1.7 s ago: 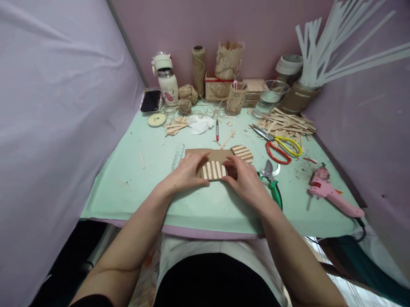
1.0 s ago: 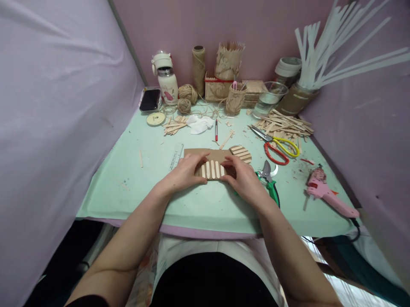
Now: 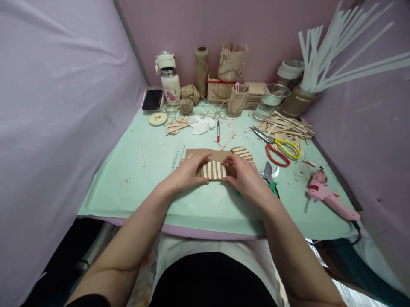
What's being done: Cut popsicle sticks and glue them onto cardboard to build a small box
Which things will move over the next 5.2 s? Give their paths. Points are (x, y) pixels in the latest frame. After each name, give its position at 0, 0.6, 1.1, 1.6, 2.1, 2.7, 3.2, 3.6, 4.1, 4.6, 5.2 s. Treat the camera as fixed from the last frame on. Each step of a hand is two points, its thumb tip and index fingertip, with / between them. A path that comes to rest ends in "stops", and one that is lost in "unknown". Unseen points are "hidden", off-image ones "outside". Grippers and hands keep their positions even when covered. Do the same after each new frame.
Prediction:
rounded cardboard panel striped with popsicle sticks: (213, 171) (219, 165) (222, 165) (219, 161) (221, 161) (221, 162) (217, 156) (219, 155) (217, 157) (218, 163) (217, 157)
left hand: (209, 180)/(213, 154) (210, 172)/(217, 153) (213, 174)/(219, 153) (215, 162)/(214, 161) (215, 162)/(215, 159) (215, 165)/(214, 164) (212, 156)/(214, 155) (214, 161)/(213, 166) (209, 155)/(210, 158) (213, 161)/(212, 163) (212, 156)/(212, 157)
right hand: (226, 176)/(224, 162) (232, 163)/(228, 161) (232, 163)/(231, 166) (231, 163)/(227, 162) (229, 164)/(229, 166) (230, 158)/(230, 163) (228, 158)/(228, 168) (229, 157)/(229, 167) (228, 160)/(228, 170) (231, 157)/(229, 164) (227, 160)/(227, 169)

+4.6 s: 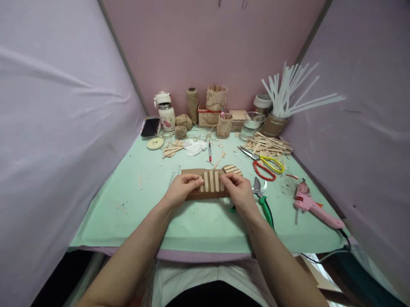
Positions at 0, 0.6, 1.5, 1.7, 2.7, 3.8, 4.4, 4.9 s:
rounded cardboard panel striped with popsicle sticks: (211, 182) (209, 177) (194, 169) (193, 170) (189, 174) (201, 182) stops
rounded cardboard panel striped with popsicle sticks: (233, 171) (233, 171) (233, 171) (233, 172) (215, 181) (206, 182) (203, 183) (202, 183)
left hand: (205, 181)/(205, 182) (204, 176)/(205, 177) (194, 172)/(189, 164) (192, 173)/(189, 163) (197, 183)/(191, 162) (207, 197)/(208, 168) stops
right hand: (221, 176)/(221, 182) (218, 179)/(220, 187) (235, 174)/(243, 163) (232, 178)/(239, 168) (223, 179)/(214, 180) (206, 194)/(206, 163) (208, 192)/(200, 169) (208, 194)/(201, 168)

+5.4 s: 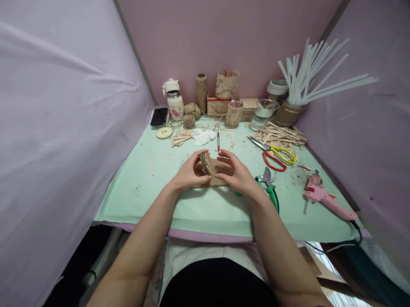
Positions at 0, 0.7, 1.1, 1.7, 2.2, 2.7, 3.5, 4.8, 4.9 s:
rounded cardboard panel striped with popsicle sticks: (209, 164) (200, 156) (208, 165) (211, 168) (215, 167) (221, 166) (248, 157) (229, 164) (228, 164)
left hand: (211, 178)/(210, 151) (190, 159)/(207, 152) (211, 178)/(209, 151) (214, 184)/(209, 149) (207, 180)/(208, 154) (202, 180)/(205, 156) stops
right hand: (215, 174)/(218, 150) (217, 172)/(215, 156) (214, 175)/(214, 155) (212, 178)/(205, 156) (217, 176)/(212, 155) (221, 176)/(217, 155) (242, 168)/(243, 146) (230, 177)/(223, 153) (230, 177)/(222, 154)

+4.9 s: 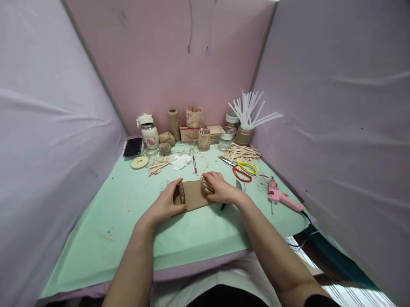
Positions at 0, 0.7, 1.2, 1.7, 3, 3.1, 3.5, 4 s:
wooden popsicle stick: hidden hidden (233, 149) (203, 175) (189, 186) stops
right hand: (211, 197)/(200, 177) (232, 157)/(230, 153) (233, 160)/(232, 157) (202, 174)/(195, 173) (191, 186)/(184, 187) stops

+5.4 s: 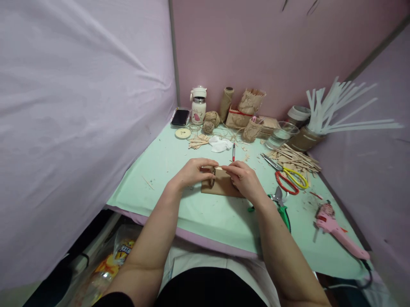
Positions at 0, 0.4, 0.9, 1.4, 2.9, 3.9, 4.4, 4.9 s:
rounded cardboard panel striped with popsicle sticks: (212, 177) (212, 177) (212, 177) (212, 177) (212, 177) (214, 177) (215, 176) (226, 174)
rounded cardboard panel striped with popsicle sticks: (240, 180) (240, 180) (240, 180) (240, 180) (240, 180) (252, 177) (247, 179) (251, 182)
wooden popsicle stick: (225, 169) (225, 169) (225, 168) (226, 168) (227, 170) (232, 168) (232, 169) (239, 169)
left hand: (216, 176)/(221, 166) (216, 176)/(220, 168) (217, 178)/(220, 167) (216, 178)/(219, 168) (216, 178)/(220, 168) (217, 177)/(220, 169) (218, 177)/(221, 167) (230, 171)/(230, 159)
right hand: (228, 169)/(220, 168) (229, 169)/(219, 169) (229, 169)/(220, 168) (230, 169)/(224, 168) (244, 169)/(241, 161) (246, 181)/(249, 166) (240, 175)/(241, 165) (251, 169)/(247, 173)

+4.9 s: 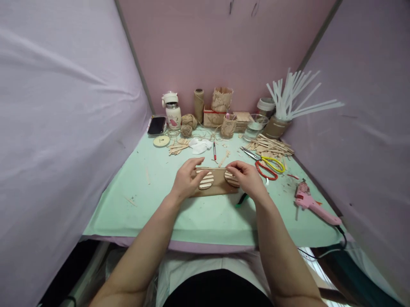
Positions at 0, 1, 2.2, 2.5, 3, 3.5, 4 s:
wooden popsicle stick: (218, 168) (220, 170) (224, 173) (227, 173) (228, 171) (229, 175) (226, 175)
left hand: (209, 173)/(208, 160) (213, 177)/(216, 179) (212, 181)/(214, 183) (215, 181)/(217, 183) (228, 176)/(228, 183) (228, 180)/(227, 189) (223, 181)/(225, 186)
right hand: (228, 166)/(227, 170) (224, 165)/(225, 169) (228, 171)/(235, 173) (228, 170)/(235, 169) (232, 167)/(233, 164) (232, 170)/(227, 169) (230, 172)/(229, 178)

